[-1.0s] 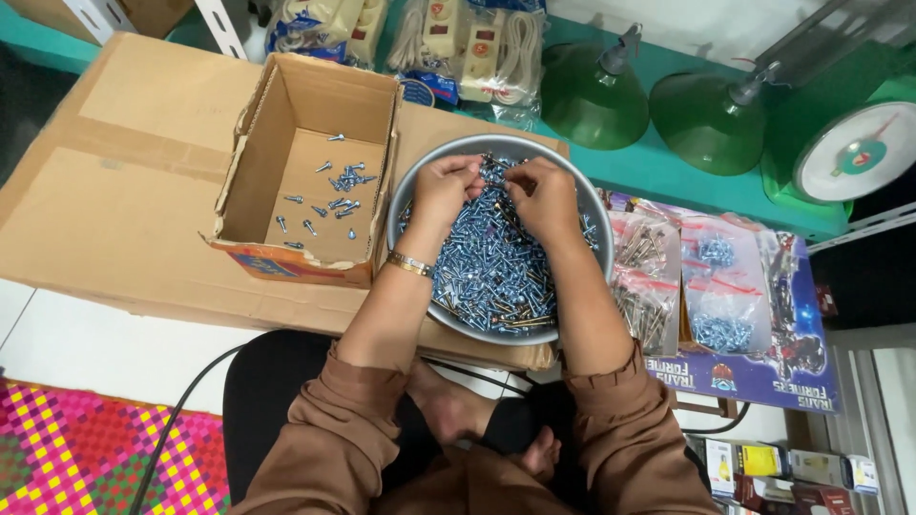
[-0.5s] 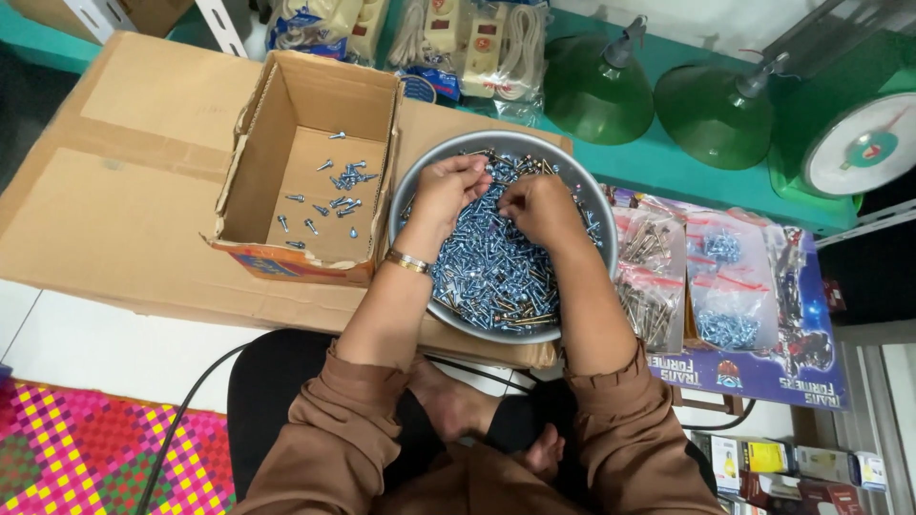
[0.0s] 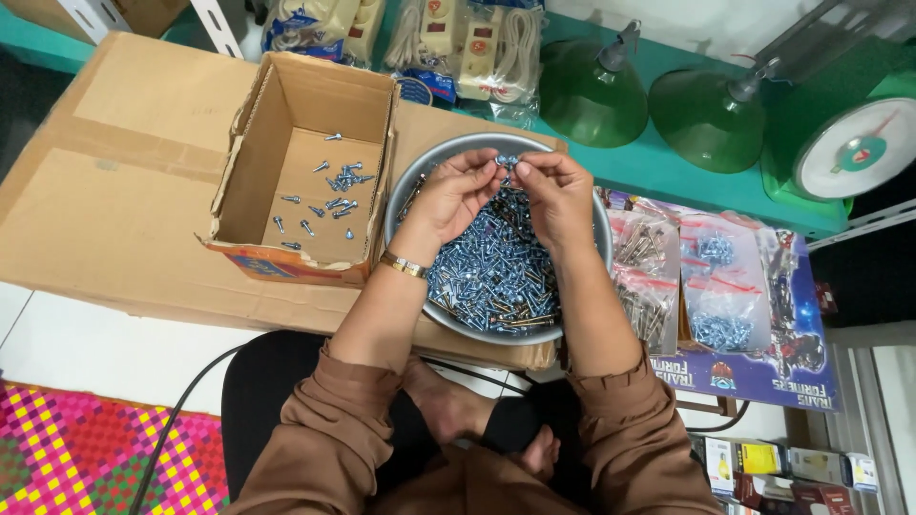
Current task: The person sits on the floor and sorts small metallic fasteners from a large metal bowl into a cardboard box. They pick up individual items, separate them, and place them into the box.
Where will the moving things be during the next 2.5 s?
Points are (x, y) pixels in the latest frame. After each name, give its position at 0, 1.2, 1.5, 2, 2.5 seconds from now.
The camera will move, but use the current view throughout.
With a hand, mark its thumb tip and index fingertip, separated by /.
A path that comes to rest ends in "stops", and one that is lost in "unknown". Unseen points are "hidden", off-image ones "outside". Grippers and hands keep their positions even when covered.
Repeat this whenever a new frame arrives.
left hand: (493, 167)/(493, 151) (503, 168)/(506, 161) (500, 167)/(508, 162) (491, 161)/(507, 157) (494, 159)/(507, 155)
right hand: (521, 167)/(529, 158) (501, 174)/(513, 165) (500, 174)/(514, 169) (506, 171)/(511, 165) (512, 168)/(510, 162)

